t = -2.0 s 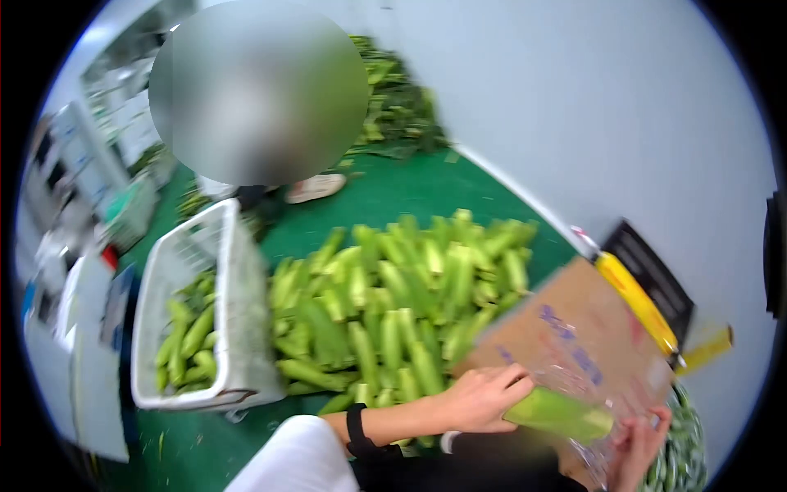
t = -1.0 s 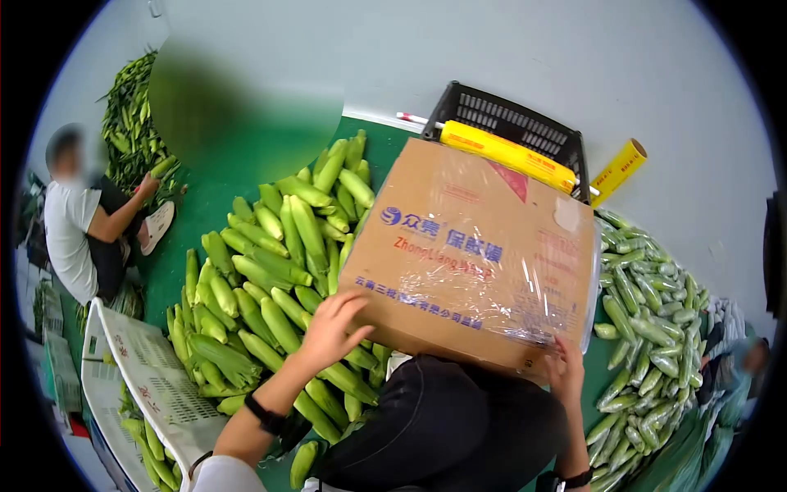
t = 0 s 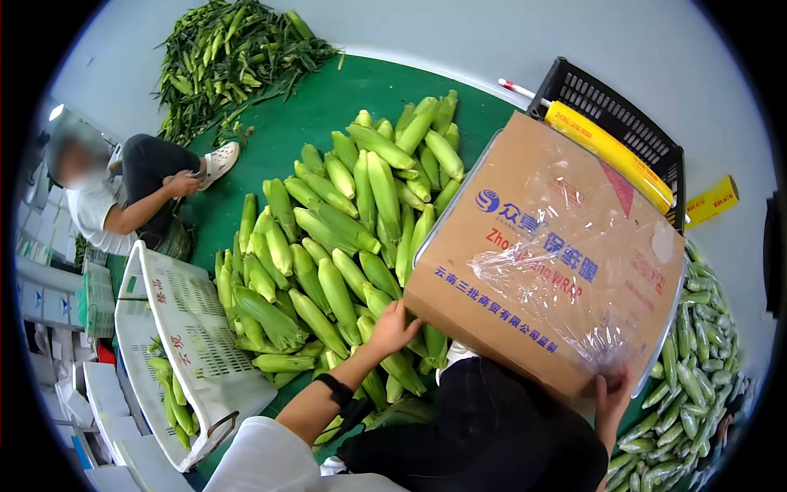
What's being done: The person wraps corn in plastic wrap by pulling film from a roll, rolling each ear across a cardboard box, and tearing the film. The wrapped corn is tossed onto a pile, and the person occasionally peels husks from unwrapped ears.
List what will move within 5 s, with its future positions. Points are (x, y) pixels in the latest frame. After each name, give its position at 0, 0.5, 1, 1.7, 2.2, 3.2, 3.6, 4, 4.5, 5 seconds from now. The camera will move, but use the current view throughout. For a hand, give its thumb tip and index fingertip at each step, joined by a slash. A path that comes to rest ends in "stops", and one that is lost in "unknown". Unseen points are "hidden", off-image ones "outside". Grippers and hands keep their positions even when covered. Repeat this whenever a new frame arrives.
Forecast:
green ear of corn: hidden (371, 329) (522, 341) (587, 324) (590, 301) (606, 307) (589, 333) (611, 287) (596, 317) (594, 250)
left hand: (421, 319)/(411, 295) (373, 310)/(373, 304) (503, 349)/(537, 314) (570, 348)/(611, 308) (566, 329)/(587, 312) (597, 292)/(602, 263) (571, 337)/(587, 310) (607, 253)/(603, 245) (580, 319)/(597, 281) (588, 234)/(605, 197)
right hand: (600, 382)/(623, 360) (609, 364)/(613, 362) (616, 382)/(618, 378) (606, 380)/(608, 376) (610, 318)/(624, 305) (610, 313)/(626, 297) (579, 352)/(603, 319) (603, 308)/(630, 281) (593, 338)/(612, 302) (601, 282)/(618, 254)

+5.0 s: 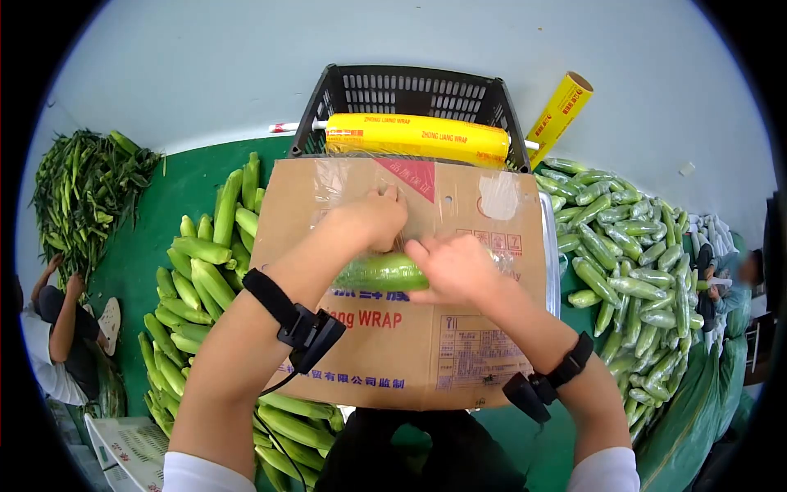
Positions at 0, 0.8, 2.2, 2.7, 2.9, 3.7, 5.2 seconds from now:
green ear of corn: (386, 271) (444, 323) (603, 329) hidden hidden hidden hidden
left hand: (388, 248)/(396, 195) (429, 251)/(421, 186) (470, 367)/(483, 320) (319, 341)/(325, 309) (328, 324)/(331, 288) (260, 362)/(262, 359) (413, 369)/(441, 326)
right hand: (415, 298)/(421, 258) (477, 305)/(419, 349) (607, 345)/(573, 325) (673, 293)/(674, 288) (558, 322)/(559, 301) (555, 349)/(556, 351) (514, 368)/(518, 363)

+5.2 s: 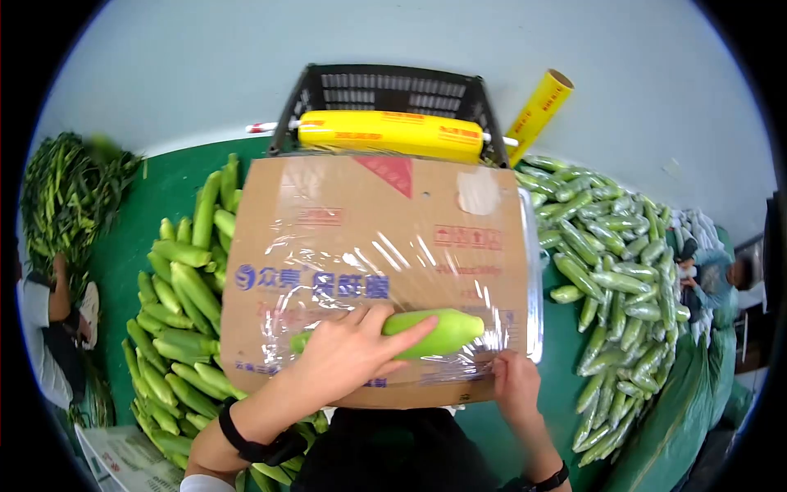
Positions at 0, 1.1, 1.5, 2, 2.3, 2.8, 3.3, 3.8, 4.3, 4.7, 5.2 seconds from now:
green ear of corn: (400, 335) (404, 343) (371, 257) (394, 410) (466, 341) (414, 299) (468, 350) (536, 310) (643, 339) hidden hidden
left hand: (393, 368)/(419, 323) (402, 350)/(385, 319) (368, 227)/(384, 187) (367, 229)/(382, 181) (444, 315)/(469, 262) (367, 210)/(374, 194) (323, 313)/(346, 316) (461, 352)/(452, 304) (318, 322)/(318, 289) (275, 361)/(276, 329) (313, 235)/(312, 218)
right hand: (497, 365)/(501, 359) (427, 309)/(442, 309) (391, 289)/(395, 242) (419, 422)/(430, 381) (480, 353)/(449, 357) (460, 315)/(414, 325) (553, 340)/(537, 312) (603, 285)/(568, 258) (655, 328)/(642, 325) (641, 302)/(636, 297) (486, 261)/(485, 248)

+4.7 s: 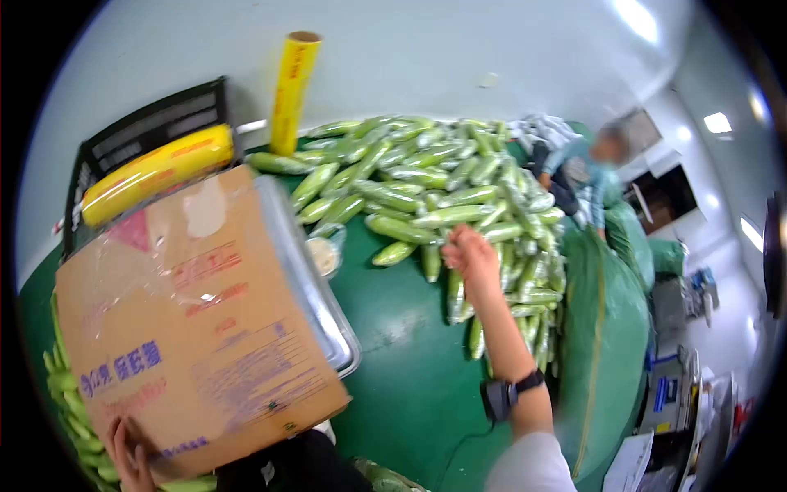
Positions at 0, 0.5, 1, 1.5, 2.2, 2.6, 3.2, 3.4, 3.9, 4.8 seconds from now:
green ear of corn: hidden hidden hidden hidden outside outside (172, 388) (155, 388) (148, 374) (131, 331)
left hand: (135, 450)/(120, 422) (98, 328)/(91, 313) (72, 389)/(68, 384) outside/(153, 482) outside unknown
right hand: (463, 238)/(456, 233) (224, 285)/(215, 273) (245, 266)/(246, 265) (298, 393)/(289, 385) (307, 399)/(294, 400) (299, 402)/(290, 400) (285, 419)/(281, 407) (197, 395)/(190, 360) (169, 362)/(176, 336) (162, 342)/(145, 300)

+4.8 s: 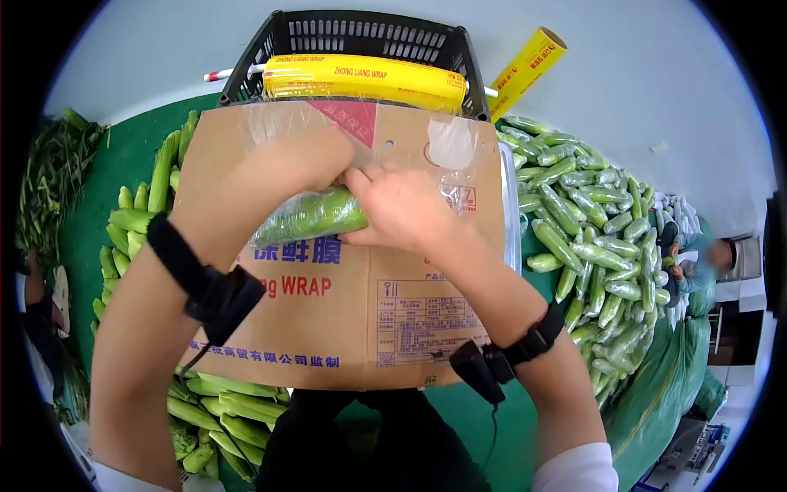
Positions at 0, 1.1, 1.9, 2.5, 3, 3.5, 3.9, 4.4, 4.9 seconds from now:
green ear of corn: (325, 214) (396, 311) (430, 389) (612, 295) hidden hidden hidden hidden hidden
green ear of corn: hidden hidden hidden hidden hidden hidden hidden (138, 349) (120, 352)
left hand: (316, 176)/(333, 131) (296, 141)/(340, 148) (335, 350)/(349, 337) (306, 333)/(315, 285) (228, 341)/(222, 299) (261, 183)/(259, 171) (183, 280)/(181, 276) (159, 353)/(132, 347) (109, 353)/(131, 340)
right hand: (355, 243)/(361, 191) (417, 300)/(325, 365) (553, 334)/(534, 299) (608, 299)/(598, 297) (519, 290)/(526, 262) (463, 180)/(462, 178) (526, 262)/(525, 260) (466, 354)/(466, 345) (468, 349)/(467, 352)

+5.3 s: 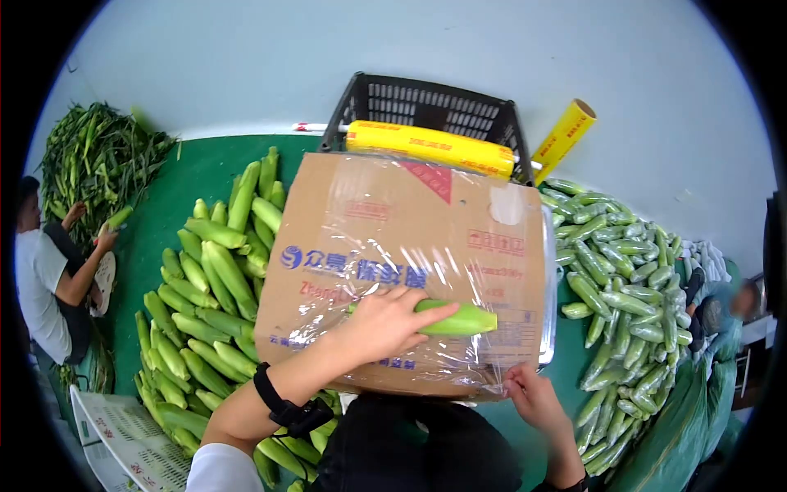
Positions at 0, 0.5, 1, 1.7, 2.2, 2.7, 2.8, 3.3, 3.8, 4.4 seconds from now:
green ear of corn: (428, 317) (417, 304) (441, 334) (419, 308) (479, 335) (445, 293) (441, 291) (505, 340) (579, 311) hidden
left hand: (420, 338)/(452, 305) (332, 352)/(335, 340) (433, 346)/(433, 299) (402, 245)/(419, 201) (466, 312)/(496, 271) (411, 203)/(422, 195) (392, 219)/(405, 216) (420, 335)/(429, 383) (525, 356)/(534, 317) (350, 360)/(363, 330)
right hand: (517, 379)/(517, 370) (449, 307)/(463, 288) (456, 309)/(469, 305) (444, 331)/(447, 293) (492, 338)/(462, 347) (476, 302)/(432, 319) (491, 304)/(464, 310) (613, 276)/(580, 271) (569, 335)/(548, 304) (670, 305)/(676, 304)

